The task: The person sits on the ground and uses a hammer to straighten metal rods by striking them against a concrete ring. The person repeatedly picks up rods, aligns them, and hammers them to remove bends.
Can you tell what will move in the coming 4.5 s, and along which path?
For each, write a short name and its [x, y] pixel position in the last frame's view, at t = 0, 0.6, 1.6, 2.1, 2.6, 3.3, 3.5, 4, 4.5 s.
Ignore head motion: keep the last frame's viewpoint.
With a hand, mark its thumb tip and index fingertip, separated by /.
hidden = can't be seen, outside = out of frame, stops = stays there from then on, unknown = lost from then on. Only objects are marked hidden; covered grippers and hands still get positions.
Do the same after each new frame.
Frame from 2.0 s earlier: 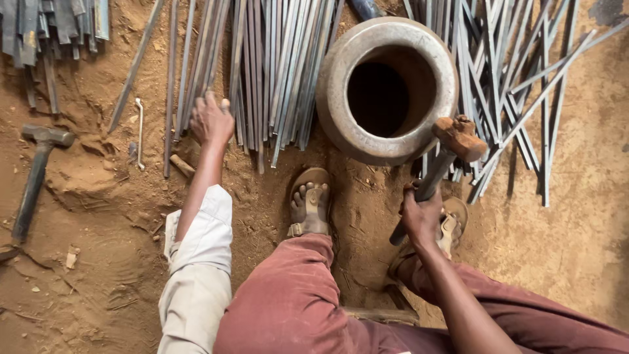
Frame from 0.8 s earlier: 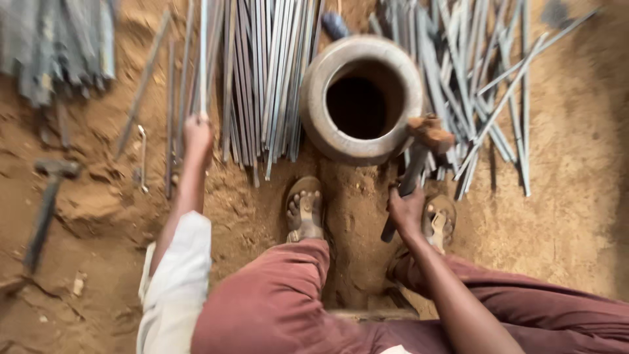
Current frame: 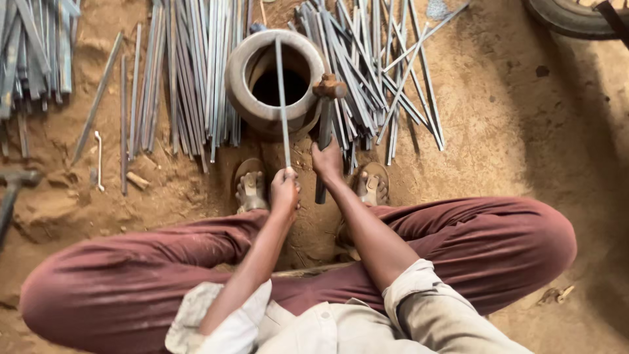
rusty-headed hammer with steel pipe handle: [325, 128] [346, 25] [309, 15] [324, 76] [317, 83] [321, 89] stops
thin square metal rod: [283, 110] [281, 105] [286, 103] [291, 127] [284, 110] [278, 94] [272, 93] stops
left hand: [291, 172]/[298, 177] [296, 167]/[300, 180] [294, 162]/[304, 176] [298, 168]/[307, 171] [289, 143]/[297, 139] [288, 132]/[298, 128] [281, 124]/[292, 120] stops
right hand: [315, 149]/[323, 141] [334, 35]/[333, 28] [296, 33]/[298, 35] [315, 88]/[326, 84] [311, 95]/[320, 99] [317, 99]/[325, 101] stops

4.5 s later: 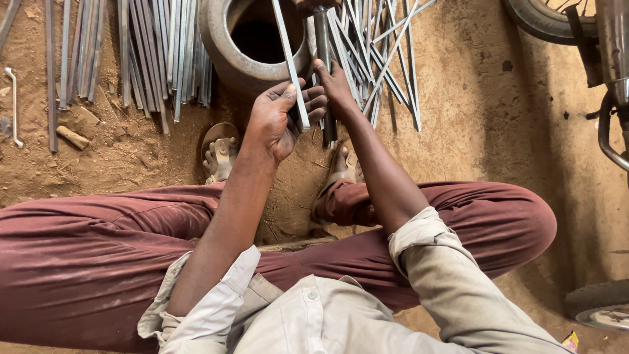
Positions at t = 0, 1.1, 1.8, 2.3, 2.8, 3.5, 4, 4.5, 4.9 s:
rusty-headed hammer with steel pipe handle: [322, 52] [332, 55] [421, 71] [392, 74] [387, 84] [380, 85] stops
thin square metal rod: [286, 41] [276, 58] [286, 55] [282, 51] [295, 28] [303, 35] [304, 36] [304, 39] [306, 41]
left hand: [290, 82]/[307, 82] [303, 113]/[305, 113] [200, 14]/[192, 22] [299, 136]/[294, 129] [299, 55]/[318, 58] [314, 65]/[318, 76] [310, 64]/[317, 75] [313, 68]/[308, 78] [315, 70]/[309, 81]
right hand: [319, 61]/[320, 66] [332, 51]/[317, 64] [420, 69]/[404, 77] [393, 72]/[375, 82] [386, 80]/[372, 89] [378, 82]/[365, 91] [377, 83]/[363, 92] stops

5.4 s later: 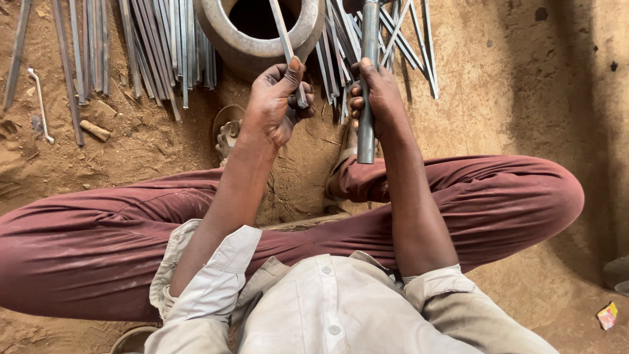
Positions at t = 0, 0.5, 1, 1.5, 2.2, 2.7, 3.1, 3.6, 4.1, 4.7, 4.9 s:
rusty-headed hammer with steel pipe handle: [369, 62] [366, 62] [364, 63] [363, 61] [358, 62] [357, 63] [355, 64] [347, 64] [303, 34] [296, 10] outside
thin square metal rod: [281, 26] [281, 28] [283, 32] [276, 48] [275, 51] [271, 50] [270, 51] [270, 42] [268, 30] [262, 37] [264, 35]
left hand: [295, 60]/[299, 71] [292, 58]/[307, 64] [300, 63]/[296, 71] [299, 102]/[289, 109] [295, 107]/[286, 110] [288, 104]/[288, 109] [286, 102]/[288, 107] [278, 92]/[271, 99] [271, 83]/[271, 93] [267, 98]/[273, 106] [266, 100]/[272, 113]
right hand: [366, 60]/[355, 72] [362, 61]/[353, 73] [361, 62]/[352, 72] [359, 63]/[350, 73] [355, 64]/[346, 74] [353, 63]/[345, 74] [351, 62]/[344, 72] [331, 72]/[339, 64] [303, 52]/[301, 44] [305, 34]/[304, 29] outside

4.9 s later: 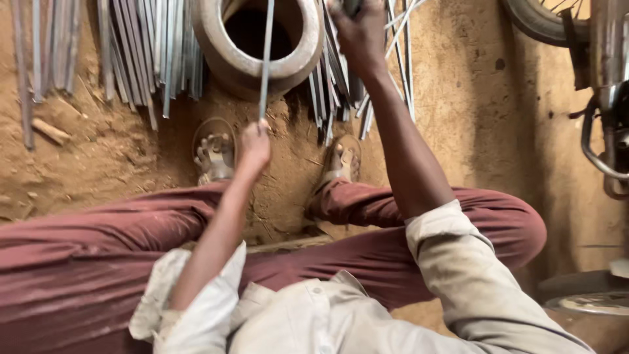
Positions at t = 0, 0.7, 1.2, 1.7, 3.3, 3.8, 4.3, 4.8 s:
rusty-headed hammer with steel pipe handle: [352, 8] [389, 15] [339, 26] [383, 17] [355, 12] [337, 69] [362, 28] [356, 15]
thin square metal rod: [266, 57] [269, 41] [268, 34] [272, 43] [263, 44] [264, 48] [263, 48] [258, 39]
left hand: [262, 123]/[265, 135] [271, 92]/[274, 107] [265, 87]/[266, 103] [265, 107]/[268, 122] [264, 102]/[273, 122] [277, 107]/[282, 115] [276, 109]/[280, 113] [274, 110]/[276, 117]
right hand: [335, 10]/[338, 18] outside/[373, 9] [329, 37]/[321, 24] [362, 16]/[368, 19] outside [320, 85]/[341, 70] outside/[356, 11] [348, 1]/[342, 15]

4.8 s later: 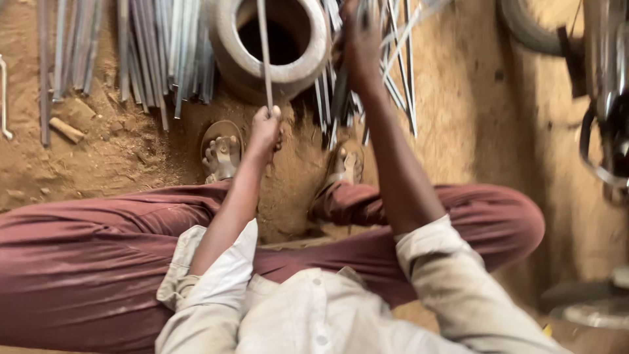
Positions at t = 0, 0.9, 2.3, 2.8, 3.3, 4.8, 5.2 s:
rusty-headed hammer with steel pipe handle: [356, 25] [381, 39] [319, 35] [370, 45] [363, 56] [379, 47] [459, 44]
thin square metal rod: [265, 49] [276, 73] [278, 65] [290, 59] [290, 60] [298, 61] [315, 63]
left hand: [279, 115]/[281, 121] [281, 120]/[284, 135] [275, 119]/[280, 135] [288, 99]/[304, 103] [294, 100]/[304, 97] [317, 121]/[320, 116] [266, 77]/[242, 77]
right hand: [348, 12]/[343, 25] [402, 17]/[380, 17] [328, 29]/[320, 42] [379, 23]/[363, 31] [366, 53]/[351, 66] [379, 49]/[362, 59] [472, 43]/[442, 47]

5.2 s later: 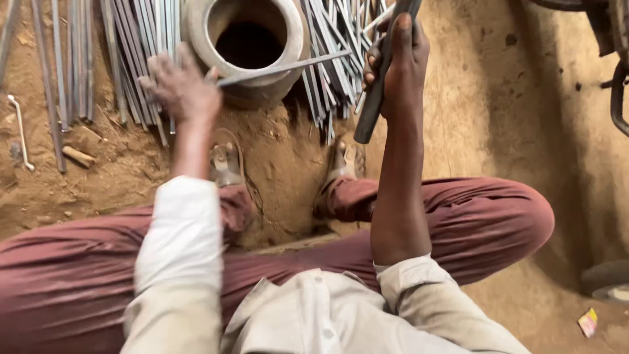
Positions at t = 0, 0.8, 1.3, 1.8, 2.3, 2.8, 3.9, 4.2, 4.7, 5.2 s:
rusty-headed hammer with steel pipe handle: [398, 29] [362, 42] [291, 22] [310, 18] [313, 64] [317, 89] [333, 20] [286, 48] [313, 87] [308, 98]
thin square metal rod: [280, 68] [260, 82] [254, 73] [255, 74] [253, 84] [253, 94] [260, 84] stops
left hand: [233, 90]/[211, 93] [278, 131]/[282, 128] [263, 134]/[271, 141] [262, 135]/[270, 145] [260, 129]/[271, 140] [254, 125]/[269, 127] [269, 153]/[273, 159] [267, 156]/[271, 162] [255, 118]/[275, 121] [266, 134]/[272, 141]
right hand: [408, 28]/[384, 35] [368, 36]/[350, 45] [278, 30]/[283, 40] [309, 1]/[298, 5] [309, 82]/[320, 77] [306, 106]/[315, 107] [308, 40]/[312, 30] [289, 72]/[288, 64] [307, 119]/[311, 110] [303, 127]/[307, 121]

